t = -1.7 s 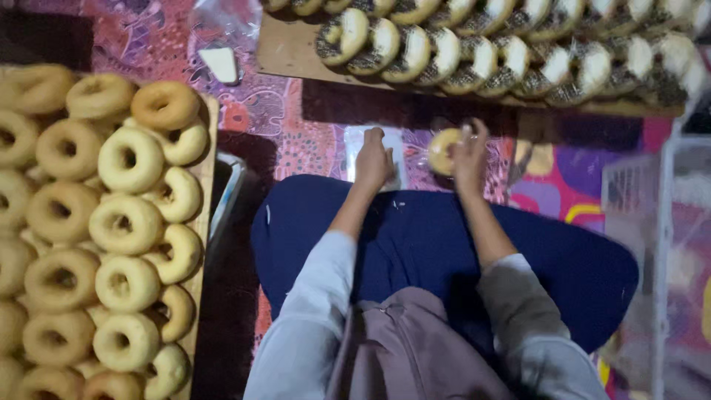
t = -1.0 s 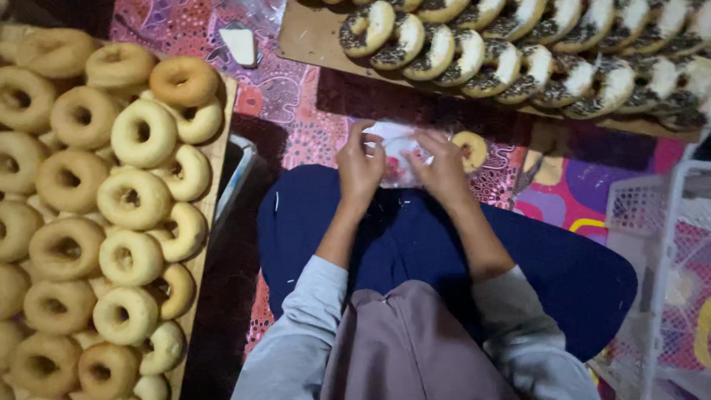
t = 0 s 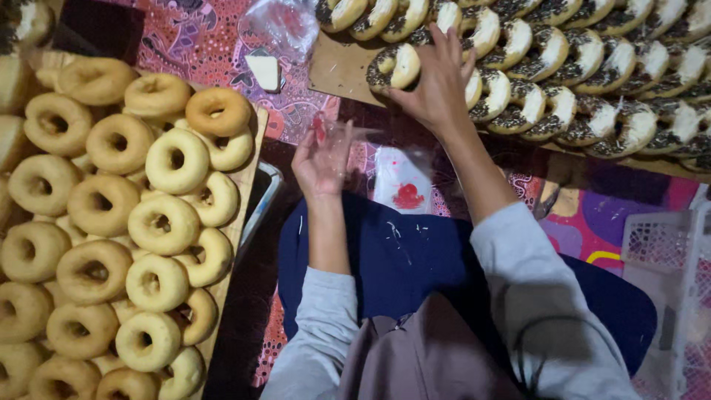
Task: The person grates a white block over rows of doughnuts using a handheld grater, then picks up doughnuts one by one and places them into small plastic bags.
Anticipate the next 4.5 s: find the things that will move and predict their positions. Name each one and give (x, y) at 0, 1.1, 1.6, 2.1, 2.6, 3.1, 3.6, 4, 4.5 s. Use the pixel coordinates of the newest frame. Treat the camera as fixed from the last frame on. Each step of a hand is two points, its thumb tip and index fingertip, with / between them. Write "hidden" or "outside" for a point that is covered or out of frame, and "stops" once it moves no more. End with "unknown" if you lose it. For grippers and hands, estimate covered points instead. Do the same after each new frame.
bagged doughnut: (483, 182) (483, 182) (483, 182) (483, 182) (483, 182) (483, 182) (576, 248) (672, 315) outside
sprinkled doughnut with white topping: (393, 69) (362, 211) (339, 273) (342, 270) (335, 267) (453, 215) (477, 182) (507, 213) outside
small clear plastic bag with red logo: (336, 144) (354, 210) (346, 257) (342, 262) (334, 265) (450, 214) (474, 182) (506, 213) outside
left hand: (311, 131)/(312, 120) (373, 239)/(365, 227) (322, 256)/(325, 247) (303, 259)/(307, 238) (304, 279)/(309, 290) (438, 220)/(428, 218) (474, 174)/(467, 180) (498, 204)/(502, 190) (504, 210)/(489, 190)
right hand: (385, 94)/(418, 50) (381, 227)/(375, 192) (337, 277)/(319, 257) (353, 265)/(345, 244) (358, 253)/(370, 258) (469, 202)/(458, 206) (506, 167)/(490, 171) (564, 201)/(590, 185) outside

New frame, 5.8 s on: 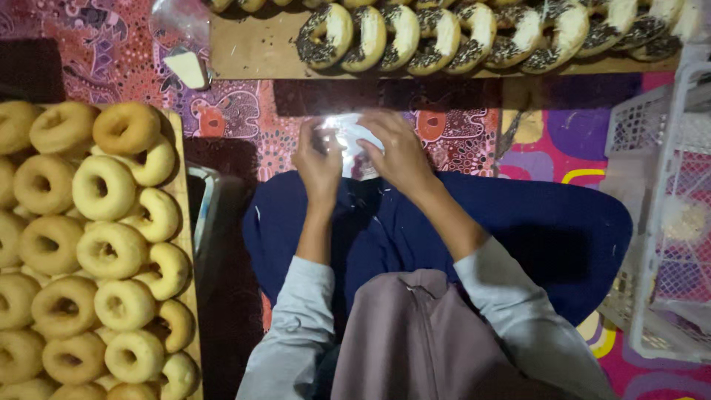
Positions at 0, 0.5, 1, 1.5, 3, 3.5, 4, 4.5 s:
sprinkled doughnut with white topping: (324, 37) (324, 37) (335, 65) (298, 108) (309, 247) (301, 231) (428, 154) (417, 152)
small clear plastic bag with red logo: (351, 147) (306, 137) (268, 115) (287, 108) (304, 239) (302, 233) (428, 154) (417, 152)
small clear plastic bag with red logo: hidden hidden hidden hidden hidden hidden (359, 154) (347, 134)
left hand: (332, 135)/(320, 120) (291, 123)/(279, 105) (230, 117)/(246, 100) (282, 139)/(276, 115) (241, 239)/(272, 220) (277, 246)/(283, 256) (352, 149)/(354, 137) (329, 134)/(319, 116)
right hand: (366, 153)/(363, 129) (321, 171)/(310, 153) (330, 101)/(349, 32) (292, 140)/(303, 80) (307, 219)/(300, 216) (324, 222)/(335, 226) (428, 141)/(441, 124) (357, 149)/(358, 126)

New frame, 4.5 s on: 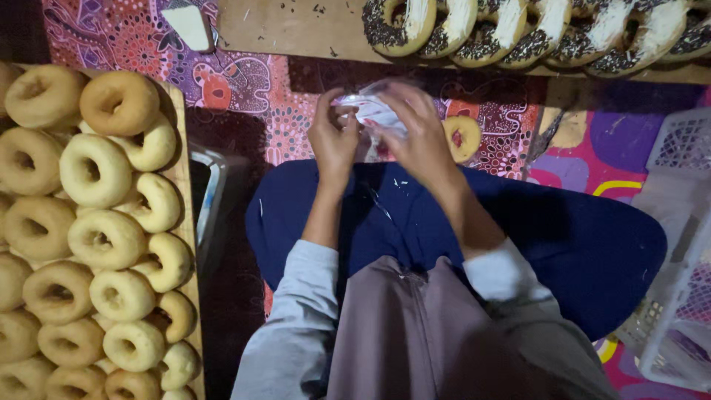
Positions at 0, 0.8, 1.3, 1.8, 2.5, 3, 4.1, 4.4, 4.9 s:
sprinkled doughnut with white topping: (399, 22) (403, 23) (362, 161) (359, 167) (357, 198) (339, 189) (349, 150) (349, 176) (397, 169)
small clear plastic bag with red logo: (373, 116) (323, 102) (318, 105) (306, 119) (299, 152) (313, 152) (333, 149) (325, 161) (364, 132)
left hand: (351, 112)/(342, 91) (301, 112)/(301, 98) (289, 115)/(294, 97) (282, 129)/(285, 97) (269, 136)/(283, 119) (287, 140)/(299, 117) (369, 201)/(369, 192) (305, 203)/(251, 191) (337, 213)/(286, 181)
right hand: (385, 136)/(389, 109) (407, 65)/outside (365, 190)/(381, 132) (352, 186)/(375, 141) (355, 214)/(372, 168) (341, 209)/(348, 141) (352, 161)/(368, 126) (345, 182)/(363, 148) (392, 173)/(412, 148)

